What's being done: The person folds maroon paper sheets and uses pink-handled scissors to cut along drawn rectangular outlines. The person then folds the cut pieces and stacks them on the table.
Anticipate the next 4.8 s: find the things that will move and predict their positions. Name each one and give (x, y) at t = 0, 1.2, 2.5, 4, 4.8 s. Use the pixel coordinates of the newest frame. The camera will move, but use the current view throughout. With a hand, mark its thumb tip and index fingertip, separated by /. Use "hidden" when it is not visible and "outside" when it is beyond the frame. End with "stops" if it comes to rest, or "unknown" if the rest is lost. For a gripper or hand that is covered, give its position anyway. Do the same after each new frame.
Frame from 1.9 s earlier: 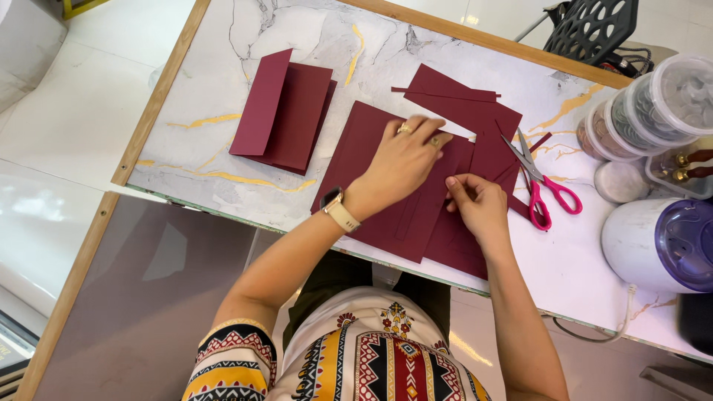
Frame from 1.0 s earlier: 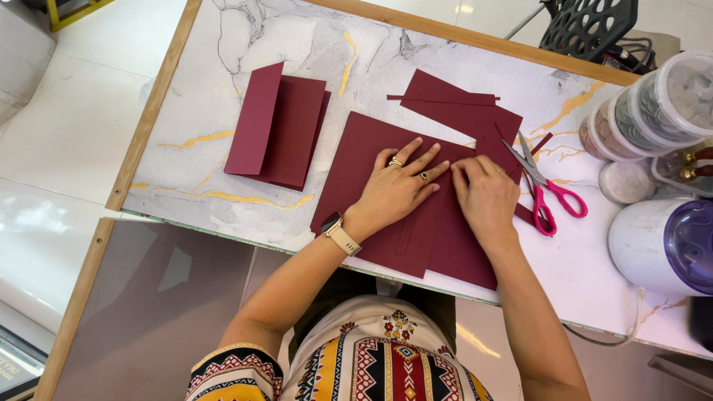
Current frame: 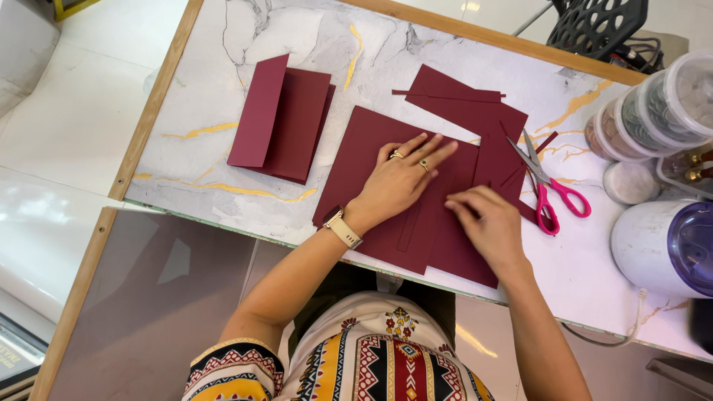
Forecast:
maroon paper sheet with drawn outline: (401, 198) (479, 146) (413, 219) (428, 217) (427, 240)
left hand: (434, 172)/(456, 144) (421, 167)/(409, 122) (486, 192)/(466, 173) (430, 240)/(451, 186) (417, 254)/(461, 217)
right hand: (450, 205)/(445, 198) (551, 189)/(643, 194) (481, 215)/(487, 221) (500, 260)/(509, 215) (483, 245)/(500, 246)

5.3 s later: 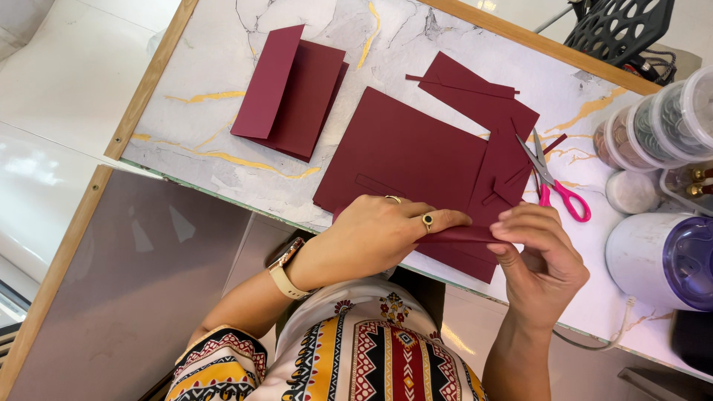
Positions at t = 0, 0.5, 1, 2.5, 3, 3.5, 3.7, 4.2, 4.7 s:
maroon paper sheet with drawn outline: (429, 235) (444, 221) (434, 222) (436, 223) (438, 223) (444, 215) (444, 214) (450, 220) (448, 223)
left hand: (406, 232)/(466, 213) (431, 240)/(439, 200) (437, 244)/(448, 211) (434, 232)/(437, 203) (438, 231)/(435, 209) (427, 238)/(401, 182) (430, 227)/(408, 209) (436, 224)/(418, 223) (436, 228)/(413, 227)
right hand: (493, 241)/(500, 236) (494, 245)/(524, 228) (481, 244)/(489, 244) (462, 229)/(476, 216) (461, 220)/(462, 224) (493, 218)/(498, 220) (493, 218)/(500, 220) (477, 224)/(486, 216) (480, 222)/(483, 224)

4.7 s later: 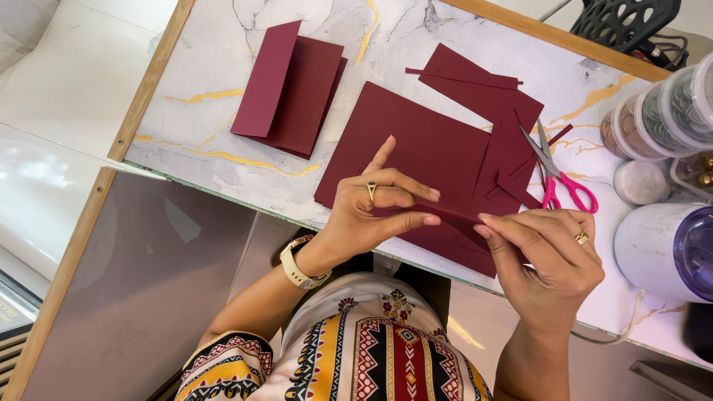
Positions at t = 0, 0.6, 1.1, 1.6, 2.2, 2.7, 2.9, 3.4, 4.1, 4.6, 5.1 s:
maroon paper sheet with drawn outline: (448, 218) (449, 221) (448, 222) (447, 223) (458, 231) (460, 221) (471, 222) (463, 212) (402, 171) stops
left hand: (436, 224)/(413, 223) (441, 231)/(418, 228) (440, 232)/(421, 229) (444, 234)/(429, 234) (442, 239)/(440, 202) (450, 212)/(456, 190) (455, 214)/(459, 178) (439, 195)/(444, 169) (400, 116)/(403, 106) (397, 121)/(401, 110) (395, 125)/(400, 111)
right hand: (481, 217)/(484, 218) (467, 222)/(474, 214) (467, 220)/(472, 220) (459, 222)/(465, 220) (488, 221)/(490, 221) (469, 201)/(483, 174) (495, 177)/(497, 173) (511, 151)/(511, 149) (406, 175)/(417, 138) stops

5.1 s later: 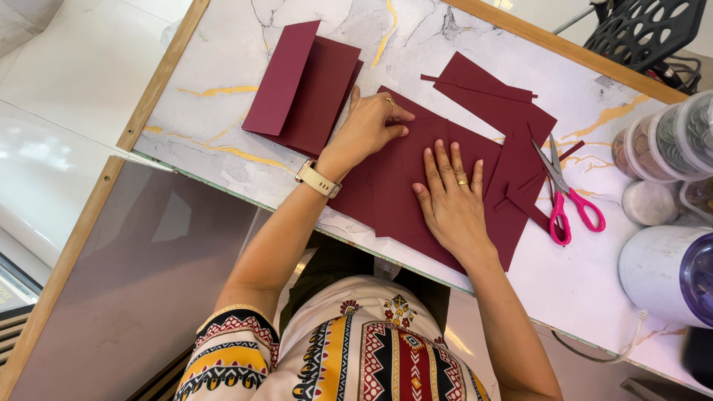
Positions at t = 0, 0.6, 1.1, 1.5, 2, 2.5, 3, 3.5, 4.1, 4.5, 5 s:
left hand: (407, 131)/(413, 118) (408, 114)/(418, 104) (421, 134)/(434, 122) (433, 164)/(448, 135) (443, 174)/(449, 134) (442, 174)/(448, 134) (443, 173)/(449, 135) (442, 174)/(449, 135) (441, 173)/(449, 135) (445, 182)/(448, 136) (447, 187)/(448, 137)
right hand: (414, 186)/(425, 150) (410, 192)/(426, 140) (409, 192)/(425, 144) (428, 196)/(433, 173) (454, 140)/(457, 140) (459, 124)/(464, 127) (454, 143)/(459, 145) (460, 158)/(460, 158) (449, 176)/(452, 177) (445, 201)/(448, 207) (442, 236)/(443, 240)

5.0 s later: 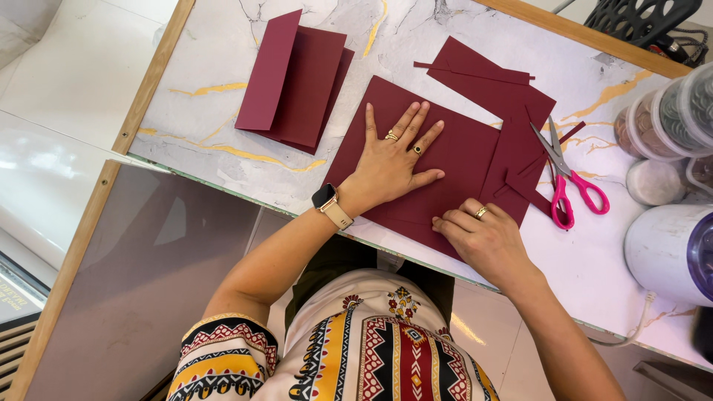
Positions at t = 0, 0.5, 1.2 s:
left hand: (444, 174)/(443, 123) (434, 155)/(444, 121) (433, 157)/(444, 122)
right hand: (440, 224)/(442, 229) (447, 176)/(452, 177) (464, 100)/(463, 97)

